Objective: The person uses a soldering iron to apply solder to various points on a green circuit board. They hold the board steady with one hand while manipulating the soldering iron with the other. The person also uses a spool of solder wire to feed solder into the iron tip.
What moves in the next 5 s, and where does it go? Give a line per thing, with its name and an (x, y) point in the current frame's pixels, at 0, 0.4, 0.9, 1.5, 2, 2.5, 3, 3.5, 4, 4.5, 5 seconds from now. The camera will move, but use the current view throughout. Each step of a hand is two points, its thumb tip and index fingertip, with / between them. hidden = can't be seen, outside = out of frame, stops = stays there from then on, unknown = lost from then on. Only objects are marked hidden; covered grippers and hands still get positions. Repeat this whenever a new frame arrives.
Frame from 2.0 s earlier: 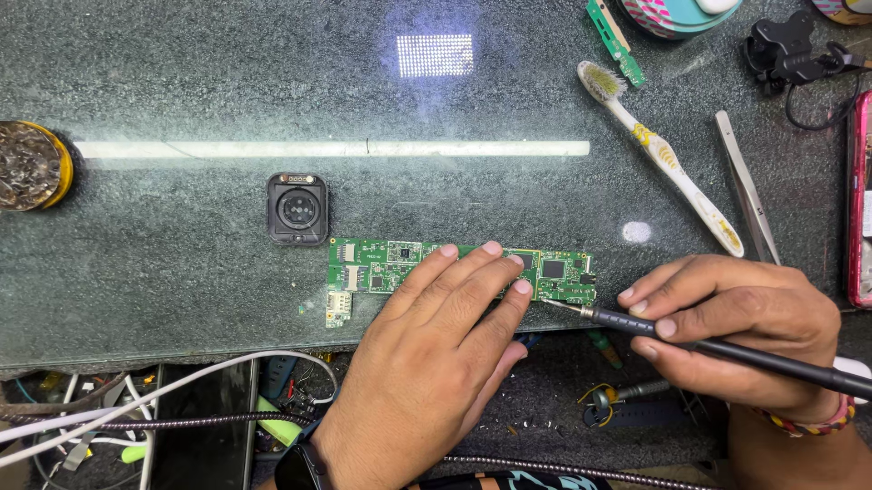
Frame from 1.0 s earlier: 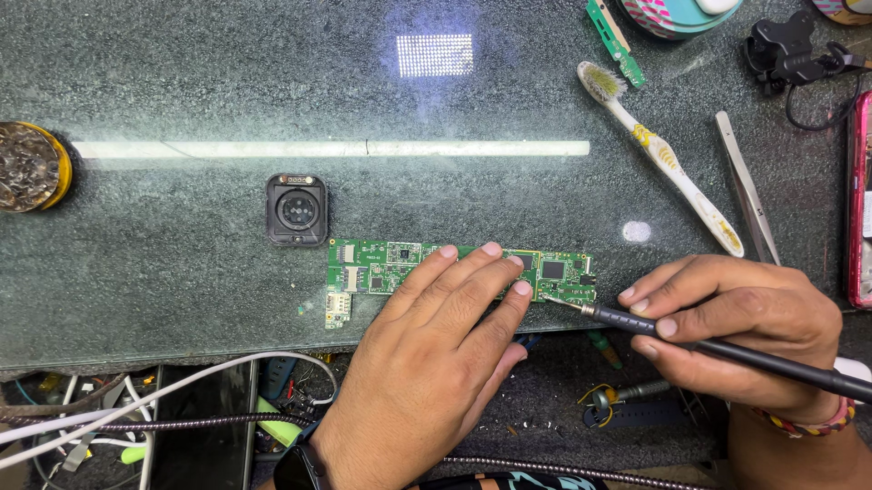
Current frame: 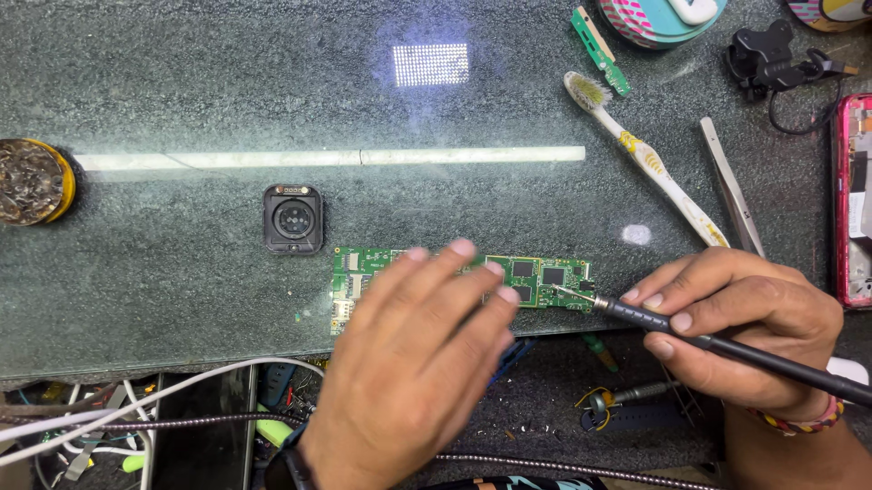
long green circuit board: (470, 276) (469, 279) (479, 282) (486, 284) (487, 286) (494, 287) (497, 288) (497, 289) (496, 290) (490, 291) (487, 294)
black soldering iron: (714, 343) (715, 339) (713, 338) (705, 346) (705, 346) (702, 346) (691, 350) (690, 353) (697, 349) (706, 343) (711, 339)
left hand: (503, 335)/(508, 290) (469, 319)/(456, 272) (475, 322)/(465, 277) (476, 321)/(472, 281) (479, 320)/(473, 282) (486, 323)/(486, 280) (491, 327)/(489, 285) (492, 328)/(490, 286) (490, 328)/(489, 286) (493, 327)/(482, 287) (498, 335)/(475, 296)
right hand: (656, 342)/(683, 325) (665, 336)/(690, 320) (659, 336)/(683, 318) (643, 339)/(670, 324) (640, 339)/(669, 328) (637, 338)/(666, 327) (625, 346)/(651, 330) (621, 349)/(649, 332) (628, 339)/(661, 330) (638, 325)/(669, 315) (645, 317)/(681, 312)

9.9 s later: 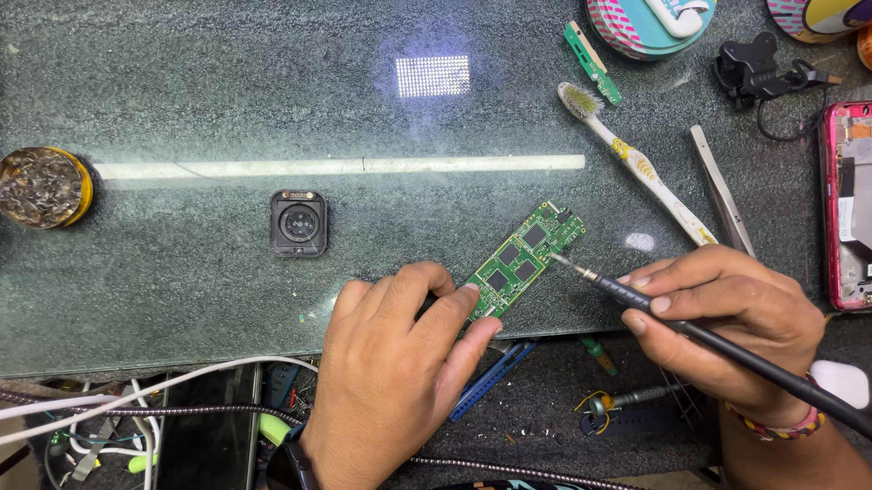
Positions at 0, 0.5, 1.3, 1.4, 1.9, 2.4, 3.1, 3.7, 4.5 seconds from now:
long green circuit board: (485, 297) (481, 289) (478, 292) (478, 292) (462, 279) (425, 249) (486, 222) (496, 228) (497, 223)
black soldering iron: (704, 335) (702, 332) (704, 330) (704, 330) (709, 329) (709, 329) (689, 353) stops
left hand: (495, 335)/(475, 289) (491, 318)/(481, 278) (492, 331)/(479, 293) (493, 340)/(477, 291) (474, 319)/(454, 272) (443, 286)/(425, 260) (498, 362)/(487, 293) (491, 367)/(492, 301) (484, 356)/(490, 298)
right hand: (633, 315)/(664, 306) (638, 312)/(670, 301) (641, 310)/(676, 297) (643, 309)/(676, 296) (646, 305)/(682, 296) (649, 305)/(681, 294) (623, 347)/(647, 330) (617, 355)/(641, 337) (618, 354)/(639, 334)

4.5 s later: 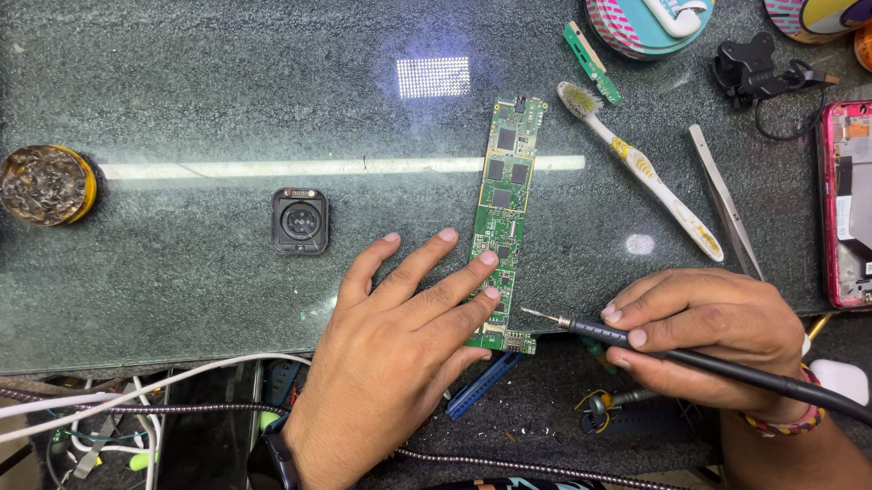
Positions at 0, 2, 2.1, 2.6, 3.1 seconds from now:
right hand: (620, 357)/(641, 338) (611, 358)/(626, 335) stops

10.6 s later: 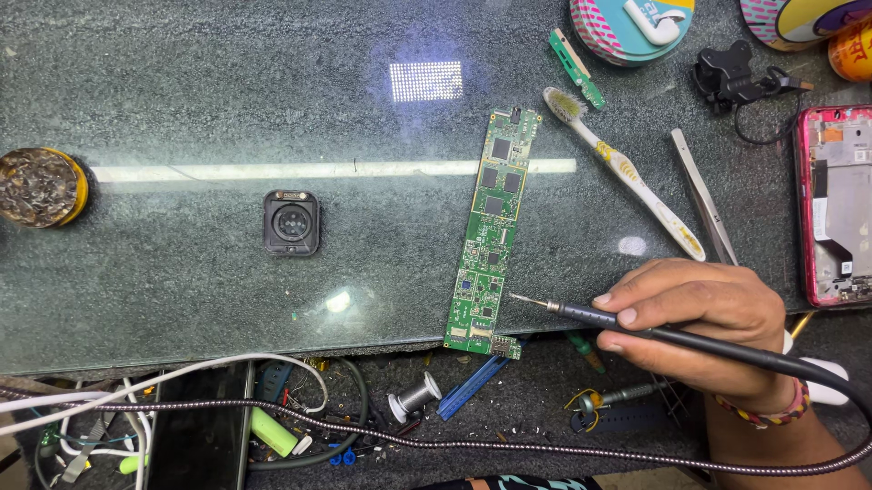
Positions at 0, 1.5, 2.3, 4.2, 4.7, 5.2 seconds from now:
black soldering iron: (673, 336) (661, 345) stops
left hand: (490, 482)/(489, 456) (497, 370)/(483, 299) stops
right hand: (613, 342)/(628, 318) (609, 359)/(622, 330) (605, 358)/(612, 331) (604, 362)/(611, 335) (606, 358)/(611, 331) (606, 355)/(613, 329)

